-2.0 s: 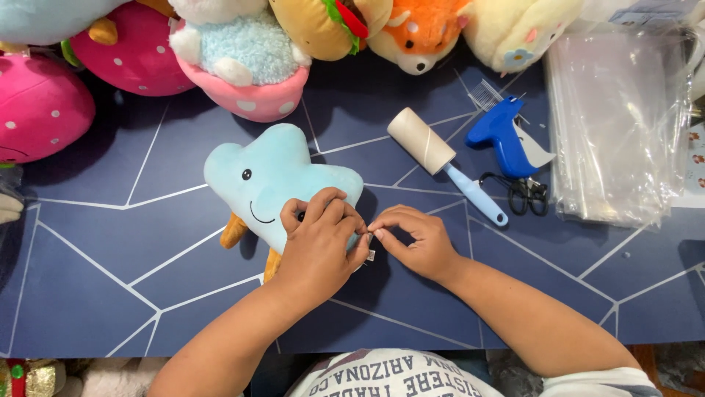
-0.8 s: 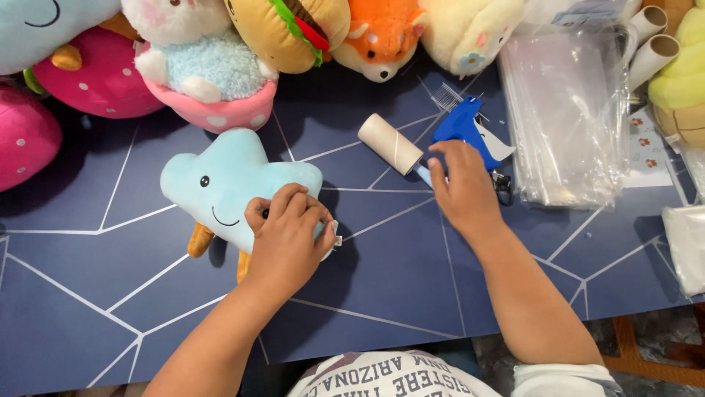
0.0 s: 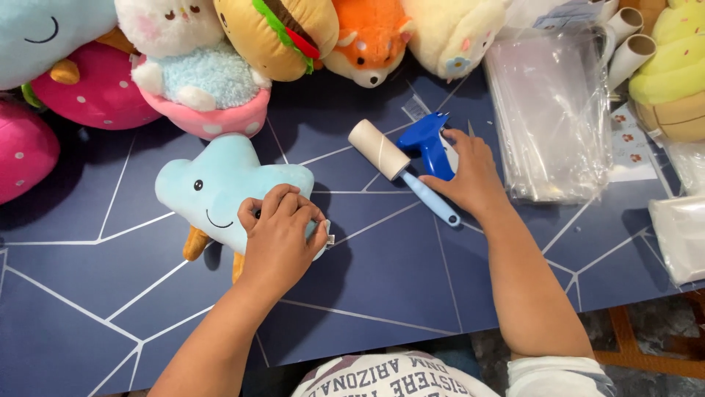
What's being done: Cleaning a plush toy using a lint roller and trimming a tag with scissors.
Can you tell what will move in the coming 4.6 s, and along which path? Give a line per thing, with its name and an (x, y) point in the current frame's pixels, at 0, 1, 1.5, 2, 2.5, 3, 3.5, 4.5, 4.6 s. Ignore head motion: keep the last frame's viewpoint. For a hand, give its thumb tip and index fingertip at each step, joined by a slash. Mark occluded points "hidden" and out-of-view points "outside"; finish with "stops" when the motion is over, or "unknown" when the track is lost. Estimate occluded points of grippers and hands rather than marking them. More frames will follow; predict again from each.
black-handled scissors: (471, 135) (490, 157) (386, 213) (373, 229) stops
left hand: (325, 223)/(316, 223) (287, 224)/(287, 229) (302, 235)/(301, 239) (306, 233)/(306, 237) stops
right hand: (422, 182)/(446, 135) (510, 175)/(497, 156) (404, 222)/(389, 201) (405, 223)/(389, 215) (400, 228)/(385, 217) stops

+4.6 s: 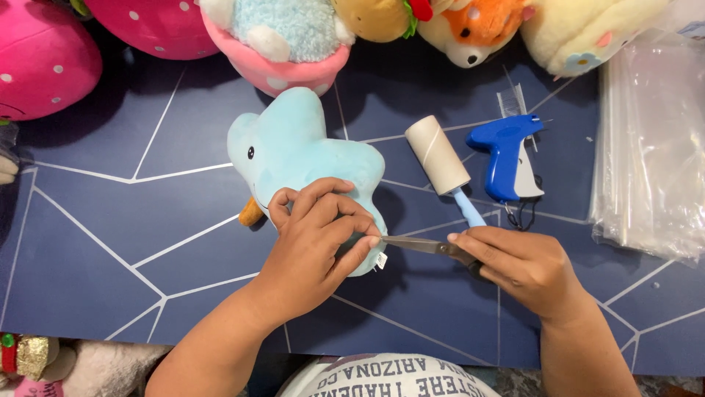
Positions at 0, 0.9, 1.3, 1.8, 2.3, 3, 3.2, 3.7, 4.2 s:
light blue cloud plush toy: (304, 174) (287, 170) (294, 169) (294, 171) (293, 168) (292, 167) stops
black-handled scissors: (443, 247) (465, 246) (468, 212) (445, 224) (396, 228) (393, 227) (388, 228) (390, 221) (385, 232)
left hand: (369, 235)/(373, 241) (352, 242)/(348, 248) (369, 274)/(366, 235) (359, 270)/(361, 233) (366, 240)/(361, 240) (363, 237)/(357, 240) (363, 236)/(357, 239) (365, 247)/(363, 231) (368, 239)/(364, 234)
right hand: (472, 252)/(459, 236) (469, 292)/(459, 278) (451, 238)/(457, 221) (415, 249)/(429, 238) (374, 247)/(389, 234) (372, 248)/(388, 237) (368, 245)/(386, 238) (367, 242)/(384, 235) (377, 236)/(388, 237)

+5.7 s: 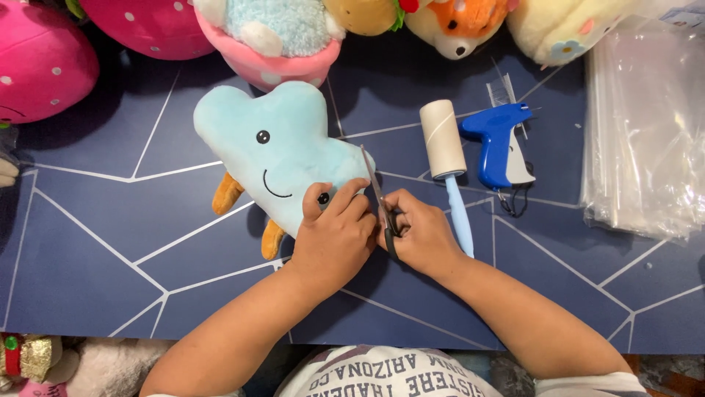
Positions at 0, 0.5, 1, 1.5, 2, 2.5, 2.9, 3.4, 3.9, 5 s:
light blue cloud plush toy: (281, 158) (277, 160) (263, 158) (257, 155) stops
black-handled scissors: (382, 207) (374, 225) (406, 211) (400, 217) (400, 217) (399, 209) (415, 186) (428, 197) (430, 190) (438, 190)
left hand: (373, 222)/(366, 222) (375, 229)/(364, 223) (355, 195)/(347, 199) (348, 184)/(342, 190) (350, 181)/(342, 189) (347, 182)/(341, 190) (348, 189)/(338, 193) (353, 188)/(337, 189) (350, 182)/(346, 183) (350, 187)/(350, 174)
right hand: (373, 227)/(382, 216) (396, 223)/(380, 218) (395, 236)/(409, 208) (394, 244)/(404, 216) (396, 247)/(404, 218) (406, 221)/(410, 206) (424, 200)/(427, 190) (420, 222)/(432, 210) (421, 210)/(438, 191) (414, 217)/(421, 196)

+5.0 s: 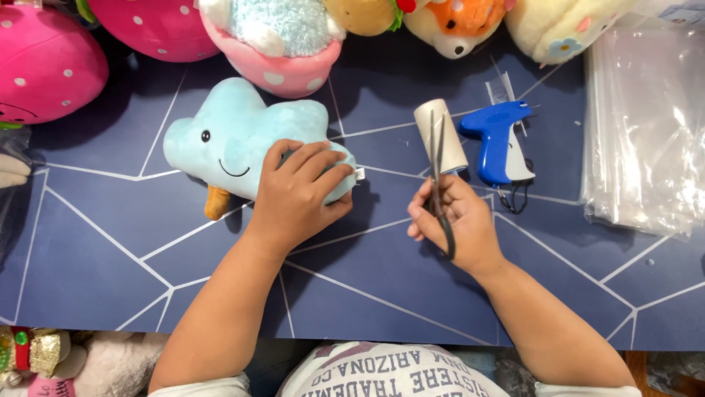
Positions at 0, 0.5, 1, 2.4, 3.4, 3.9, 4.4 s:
light blue cloud plush toy: (259, 149) (256, 147) (255, 147) (277, 153) (332, 164) (337, 151) (335, 150)
black-handled scissors: (436, 185) (384, 186) (368, 185) (419, 165) (552, 149) stops
lint roller with light blue handle: (448, 161) (448, 161) (448, 161) (448, 161) (449, 164) (433, 144) (444, 136)
left hand: (350, 183)/(349, 171) (356, 198)/(357, 183) (353, 200)/(355, 187) (263, 133)/(224, 116) (317, 165)/(256, 130) (320, 149)/(262, 128) (313, 141)/(260, 126)
right hand: (413, 213)/(420, 192) (366, 200)/(377, 183) (363, 201)/(366, 182) (421, 205)/(422, 171) (452, 193)/(472, 167) (443, 181)/(450, 162) (450, 168)/(457, 155)

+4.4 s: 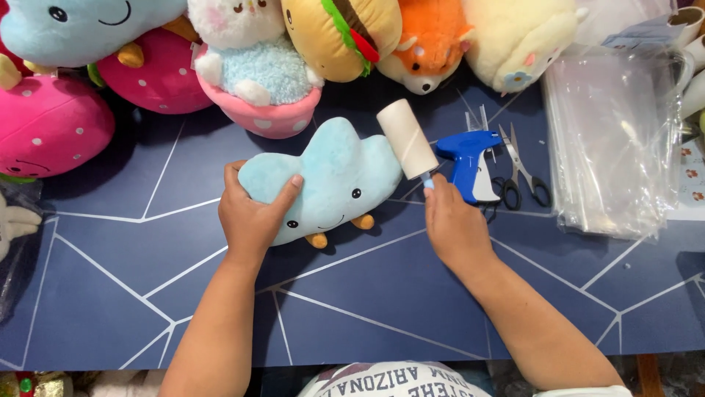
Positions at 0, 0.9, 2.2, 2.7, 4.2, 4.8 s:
light blue cloud plush toy: (322, 182) (325, 178) (338, 179) (333, 202) (336, 196) (335, 192)
lint roller with light blue handle: (420, 163) (388, 210) (347, 222) (360, 205) (386, 197) (369, 238)
left hand: (300, 176)/(253, 166) (258, 165)/(253, 173) (285, 176)/(278, 158) (274, 168)/(312, 166) (295, 204)/(301, 171) (288, 208)/(299, 172)
right hand: (427, 192)/(433, 179) (393, 227)/(397, 221) (364, 244)/(369, 219) (372, 228)/(381, 210) (401, 215)/(406, 205) (386, 246)/(398, 234)

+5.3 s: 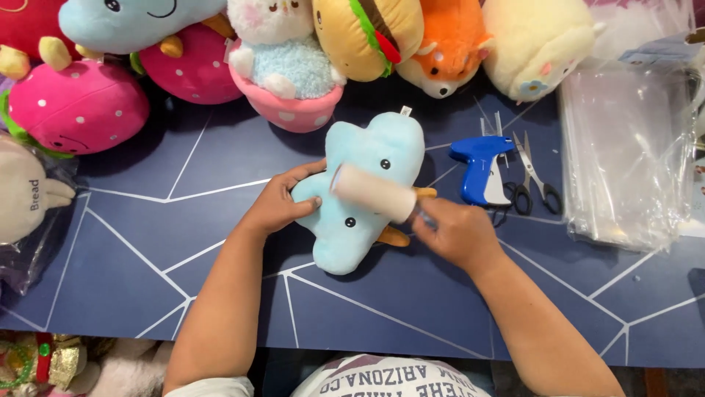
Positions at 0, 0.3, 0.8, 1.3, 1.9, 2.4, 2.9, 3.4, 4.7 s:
lint roller with light blue handle: (399, 204) (390, 214) (385, 216) (378, 220) (408, 182) (416, 179) (431, 168) (432, 170) (437, 165)
left hand: (320, 203)/(326, 164) (322, 206)/(328, 166) (323, 198)/(329, 163) (317, 187)/(321, 153) (318, 171)/(320, 154) (338, 194)/(324, 156) (340, 196)/(326, 154) (340, 200)/(327, 152) (345, 224)/(334, 180)
right hand: (414, 219)/(430, 219) (403, 228)/(417, 227) (398, 230)/(410, 228) (391, 236)/(403, 229) (417, 203)/(428, 200) (420, 201)/(433, 202) (434, 192)/(447, 199) (436, 195)/(451, 201) (438, 186)/(450, 199)

